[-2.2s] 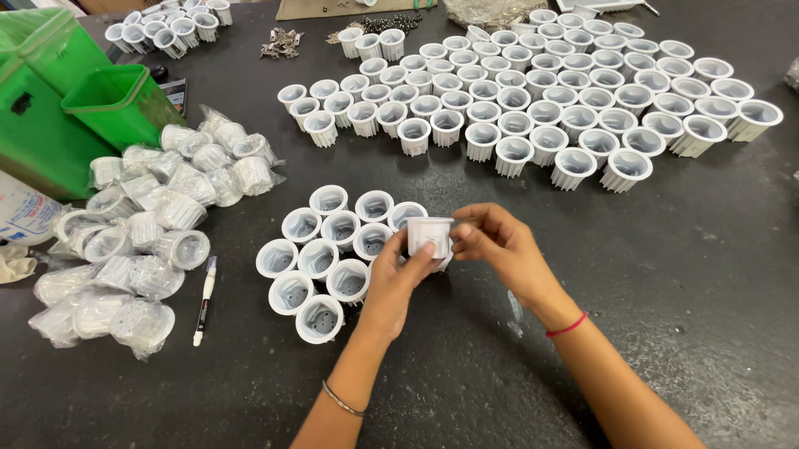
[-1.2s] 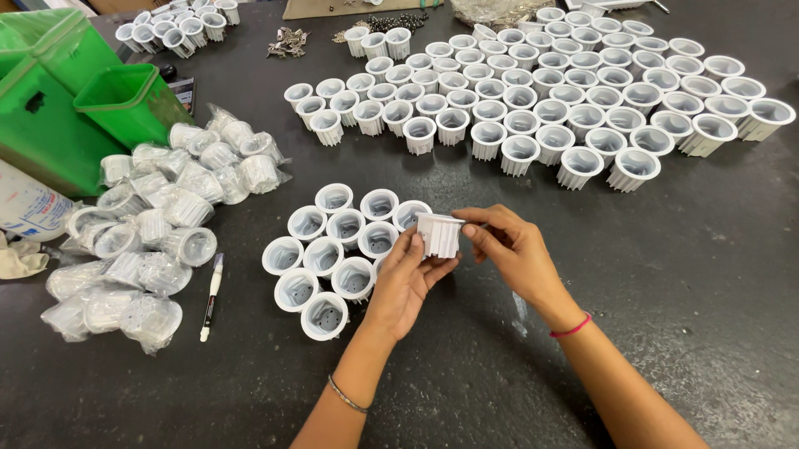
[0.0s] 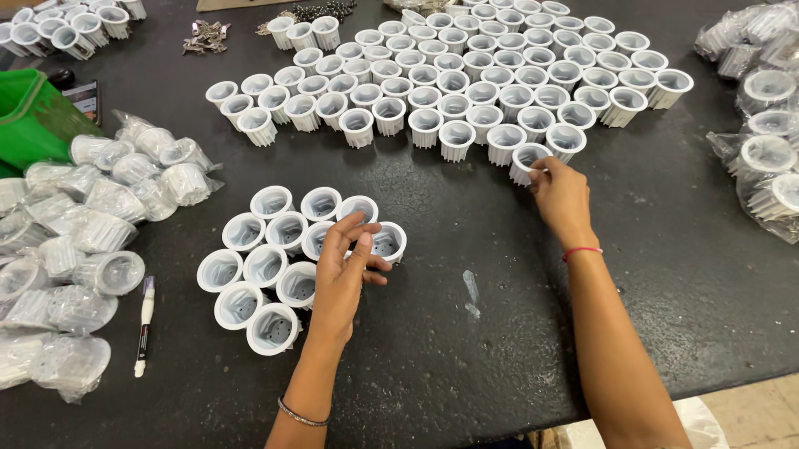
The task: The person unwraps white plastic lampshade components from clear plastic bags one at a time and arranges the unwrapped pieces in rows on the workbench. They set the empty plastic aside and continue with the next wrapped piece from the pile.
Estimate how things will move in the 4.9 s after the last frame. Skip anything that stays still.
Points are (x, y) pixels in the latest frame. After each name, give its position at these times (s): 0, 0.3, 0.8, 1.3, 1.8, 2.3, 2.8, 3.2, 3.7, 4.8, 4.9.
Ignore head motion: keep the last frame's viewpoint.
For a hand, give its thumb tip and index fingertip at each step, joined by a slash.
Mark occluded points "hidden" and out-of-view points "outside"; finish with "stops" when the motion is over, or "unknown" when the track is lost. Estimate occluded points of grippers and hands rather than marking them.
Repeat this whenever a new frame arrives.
white ribbed plastic lampshade cup: (529, 162) (541, 154) (551, 151) stops
white ribbed plastic lampshade cup: (387, 242) (387, 242) (387, 242) (387, 242) (385, 243) (400, 226) (386, 226) (389, 227) (388, 225) (373, 222) (373, 221)
left hand: (362, 236)/(364, 216) (361, 233)/(363, 216) (356, 232)/(361, 215) (340, 225)/(343, 209) (334, 225)/(335, 208) (375, 236)/(377, 218) (379, 237)/(366, 221) (380, 239)/(368, 220) (375, 237)/(369, 217) (358, 230)/(374, 218) (348, 227)/(377, 220)
right hand: (537, 172)/(537, 169) (542, 164)/(546, 159) (516, 168)/(519, 144) (515, 161)/(516, 146) (405, 257)/(397, 241) (425, 216)/(412, 211) (414, 222)/(397, 203) (413, 224)/(395, 204) (411, 224)/(398, 203) (421, 210)/(411, 210) (421, 209)/(411, 209)

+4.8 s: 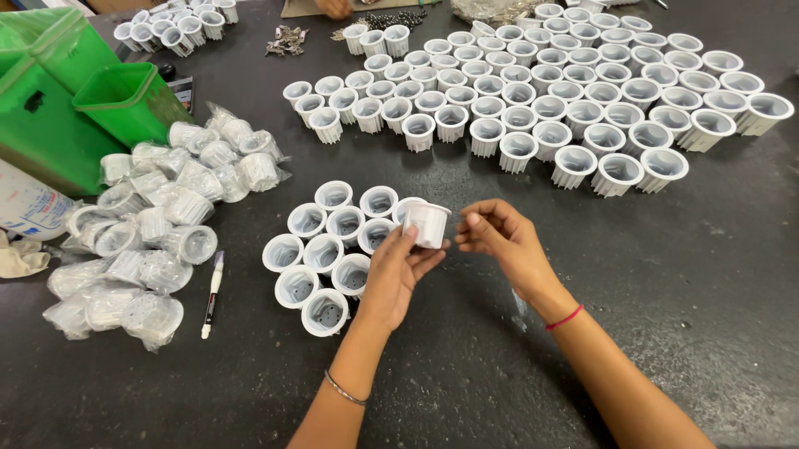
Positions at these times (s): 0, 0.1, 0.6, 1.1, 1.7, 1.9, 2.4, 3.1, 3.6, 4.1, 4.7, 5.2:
white ribbed plastic lampshade cup: (427, 224) (427, 223) (433, 230) (537, 184) (535, 190) (535, 190) (539, 175) stops
white ribbed plastic lampshade cup: (406, 210) (406, 210) (406, 210) (406, 210) (406, 210) (406, 210) (406, 210) (444, 227) (439, 233) (441, 229) (433, 226) (431, 226)
left hand: (411, 231)/(427, 221) (402, 227)/(430, 224) (405, 230)/(435, 228) (390, 223)/(388, 202) (385, 222)/(388, 205) (385, 221)/(390, 206) (383, 219)/(387, 206) (406, 230)/(403, 213) (443, 252)/(422, 218) (433, 245)/(426, 218) (411, 229)/(433, 225) (404, 228)/(435, 233)
right hand: (475, 218)/(464, 217) (475, 217)/(464, 216) (463, 235)/(455, 219) (539, 195)/(544, 186) (556, 183)/(550, 187) (551, 185)/(549, 188) (498, 213)/(493, 187) (473, 222)/(458, 220) (464, 226)/(459, 218) (466, 222)/(457, 212) (471, 216)/(460, 203) (460, 229)/(449, 213)

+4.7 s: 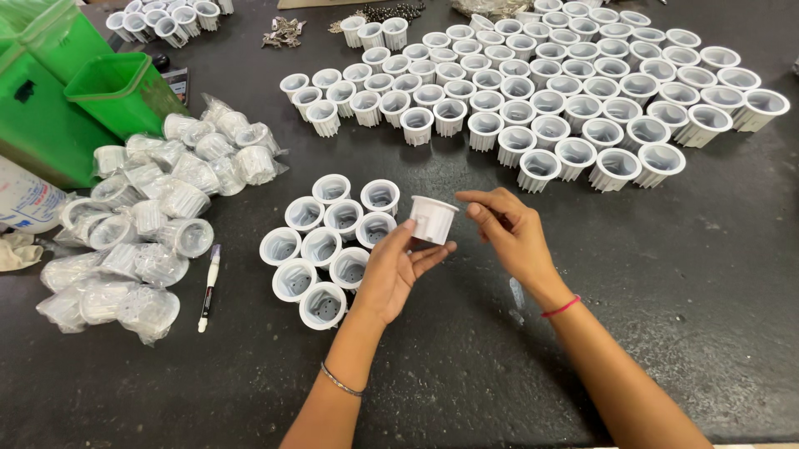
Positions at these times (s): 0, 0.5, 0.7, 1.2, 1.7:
white ribbed plastic lampshade cup: (432, 220) (430, 220) (432, 220) (455, 159) (448, 140)
left hand: (409, 223)/(431, 219) (402, 222)/(434, 227) (406, 223)/(435, 229) (354, 205)/(358, 191) (330, 201)/(339, 190)
right hand: (469, 210)/(458, 197) (458, 223)/(448, 207) (458, 223)/(447, 212) (460, 169)/(461, 161) (412, 206)/(401, 194)

